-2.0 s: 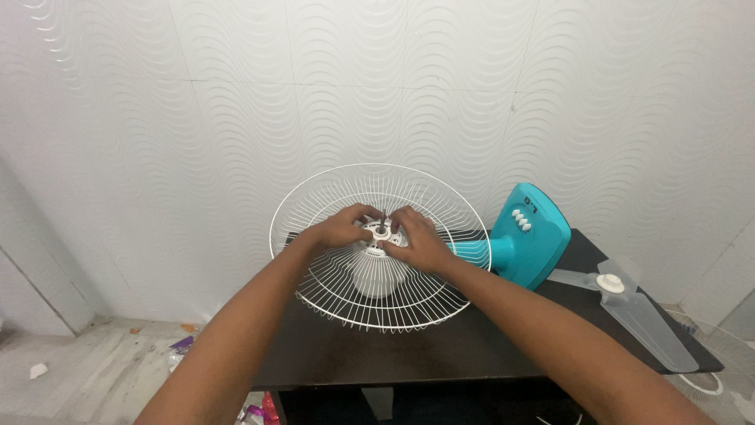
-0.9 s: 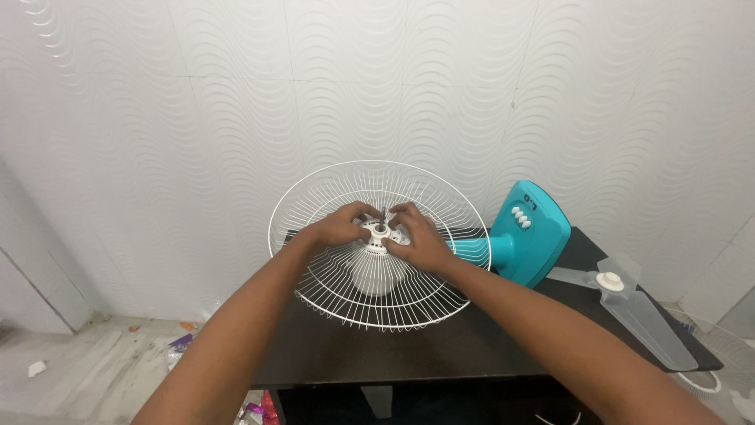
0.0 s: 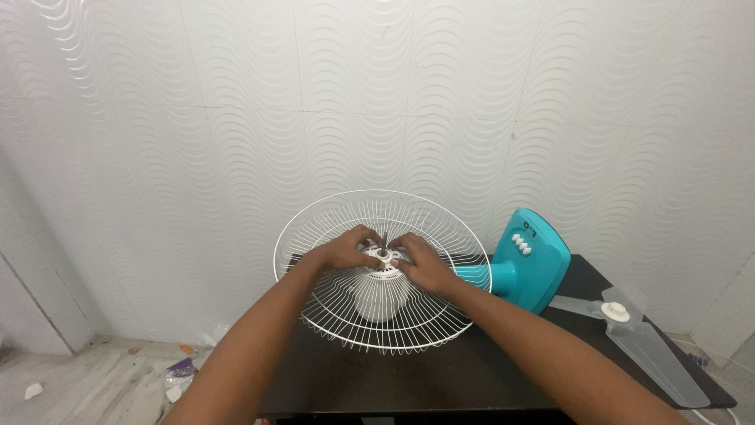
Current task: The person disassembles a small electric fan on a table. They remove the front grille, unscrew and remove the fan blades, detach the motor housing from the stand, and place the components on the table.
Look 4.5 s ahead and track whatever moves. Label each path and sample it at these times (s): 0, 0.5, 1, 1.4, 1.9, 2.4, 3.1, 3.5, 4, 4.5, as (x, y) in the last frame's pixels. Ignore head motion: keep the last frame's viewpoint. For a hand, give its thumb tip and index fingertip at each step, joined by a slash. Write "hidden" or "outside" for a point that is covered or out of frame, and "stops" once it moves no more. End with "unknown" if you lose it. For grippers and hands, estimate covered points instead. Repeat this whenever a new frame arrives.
left hand: (377, 268)/(380, 247) (379, 248)/(373, 247) (372, 249)/(372, 248) (365, 246)/(379, 240) stops

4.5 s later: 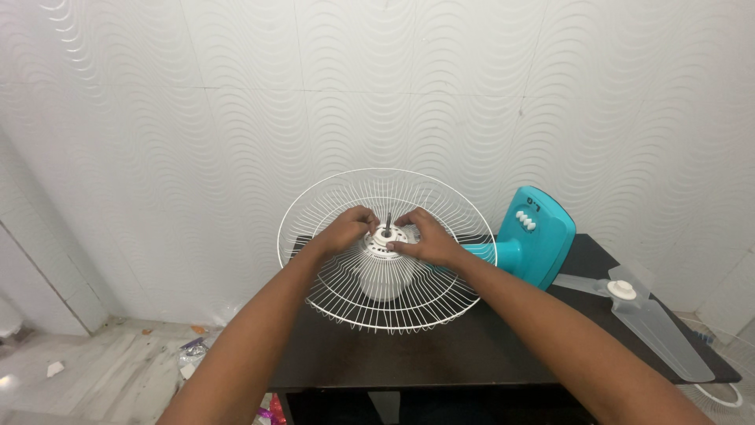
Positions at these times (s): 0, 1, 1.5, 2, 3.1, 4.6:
white plastic ring nut: (386, 235) (385, 235) (387, 234) (384, 234) (385, 231) (380, 217)
left hand: (370, 231)/(374, 232) (366, 235)/(371, 232) (365, 238)/(378, 228) (361, 240)/(378, 226) (381, 240)/(381, 217) (386, 227)/(369, 218)
right hand: (393, 249)/(400, 227) (390, 236)/(400, 225) (398, 229)/(399, 224) (407, 235)/(396, 219) (404, 228)/(396, 222) (425, 238)/(417, 209)

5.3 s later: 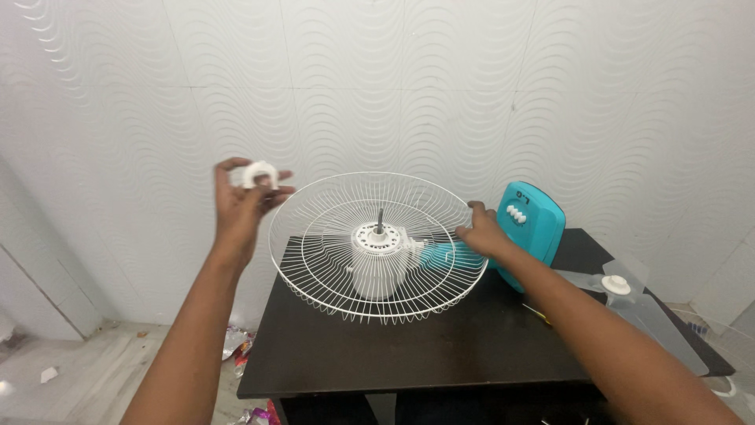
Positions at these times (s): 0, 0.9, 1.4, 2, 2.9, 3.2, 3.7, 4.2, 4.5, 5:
white wire fan grille: (379, 241) (378, 233) (417, 160) (521, 203) (509, 255) (551, 256) (669, 298) (673, 304) (638, 308) (622, 330)
white plastic ring nut: (261, 176) (342, 245) (341, 245) (332, 238) (509, 285) (680, 416) stops
teal fan stand with white motor: (466, 254) (459, 252) (466, 253) (480, 247) (480, 247) (480, 247) (473, 249) (456, 244) (445, 241) (449, 239)
left hand: (262, 183)/(248, 166) (391, 268)/(361, 233) (394, 276)/(357, 239) (344, 243)/(348, 234) (496, 282)/(498, 261) (435, 203)/(442, 184) (430, 251)/(458, 226) (402, 254)/(430, 226) (400, 259)/(420, 225) (418, 258)/(420, 233)
right hand: (457, 228)/(472, 200) (477, 216)/(466, 222) (539, 171)/(517, 177) (666, 213)/(635, 220) (650, 248)/(620, 250) (707, 260)/(673, 264) outside/(737, 294) outside/(750, 321) outside/(752, 327) outside/(747, 332)

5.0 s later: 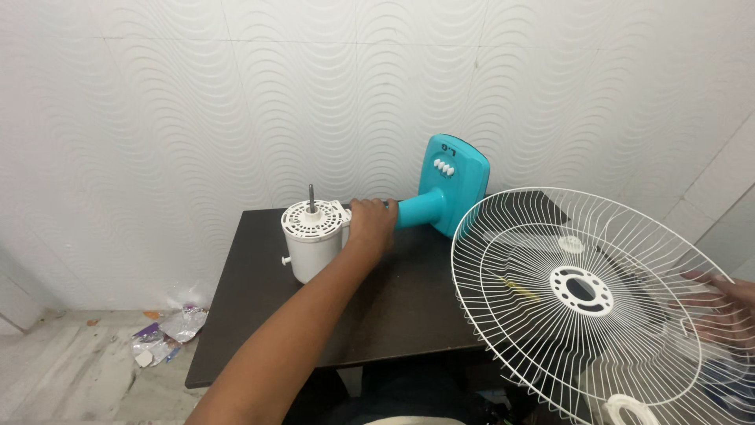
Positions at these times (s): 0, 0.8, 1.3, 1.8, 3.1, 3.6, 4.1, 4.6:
white wire fan grille: (580, 290) (560, 312) (500, 320) (481, 325) (573, 301) (620, 244) (567, 242) (558, 242)
translucent fan blade: (571, 244) (571, 244) (571, 244) (584, 240) (557, 237) stops
yellow screwdriver: (519, 289) (519, 289) (519, 289) (519, 289) (519, 289) (519, 289) (467, 293) (421, 301)
left hand: (385, 233)/(386, 206) (447, 281)/(454, 268) (382, 312)/(387, 292) (368, 323)/(375, 300) (444, 271)/(457, 274) (493, 299)/(496, 272) (452, 292)/(450, 285) (408, 304)/(403, 298)
right hand: (707, 279)/(689, 286) (717, 269)/(670, 280) (603, 300)/(629, 254) (561, 265)/(572, 226) (723, 323)/(720, 306) outside (679, 293)/(679, 281) (649, 297)/(690, 287)

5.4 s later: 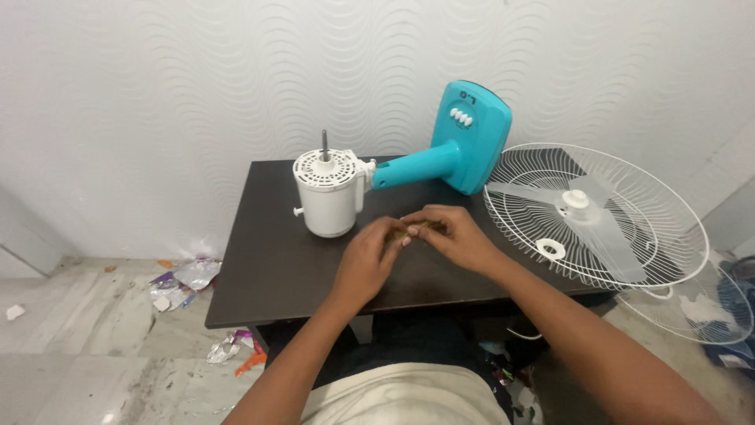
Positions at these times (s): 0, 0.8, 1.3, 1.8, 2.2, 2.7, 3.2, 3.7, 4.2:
teal fan stand with white motor: (416, 166) (413, 166) (385, 167) (383, 166) (383, 169) (384, 165) (393, 175) stops
yellow screwdriver: (419, 227) (531, 109) (475, 138) (468, 158) (474, 159) (387, 209) (369, 204) stops
left hand: (405, 240)/(401, 226) (352, 196)/(299, 151) (315, 199)/(264, 151) (298, 183)/(259, 153) (353, 169)/(350, 144) (347, 186)/(337, 167) (353, 184)/(338, 168) stops
right hand: (410, 229)/(401, 221) (511, 107)/(522, 99) (452, 140)/(461, 133) (447, 165)/(461, 156) (453, 162)/(483, 141) (381, 205)/(377, 205) (362, 205)/(362, 197) (355, 204)/(359, 197) (361, 206)/(367, 204)

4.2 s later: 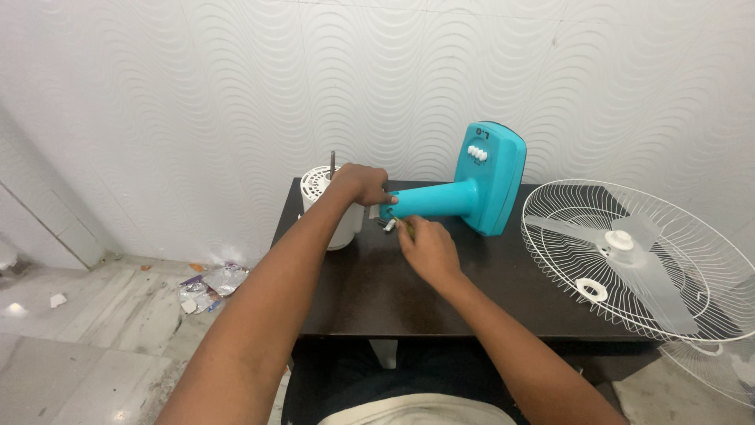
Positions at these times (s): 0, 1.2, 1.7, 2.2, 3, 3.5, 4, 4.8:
yellow screwdriver: (402, 223) (475, 252) (560, 249) (436, 234) (408, 229) (400, 222) stops
small white knob bolt: (389, 226) (472, 249) (508, 255) (547, 262) stops
right hand: (400, 227)/(406, 226) (486, 261)/(473, 243) (554, 258)/(562, 246) (436, 236)/(439, 234) (400, 229)/(408, 230) (402, 229)/(406, 228) (402, 230)/(402, 222) (398, 226)/(407, 232)

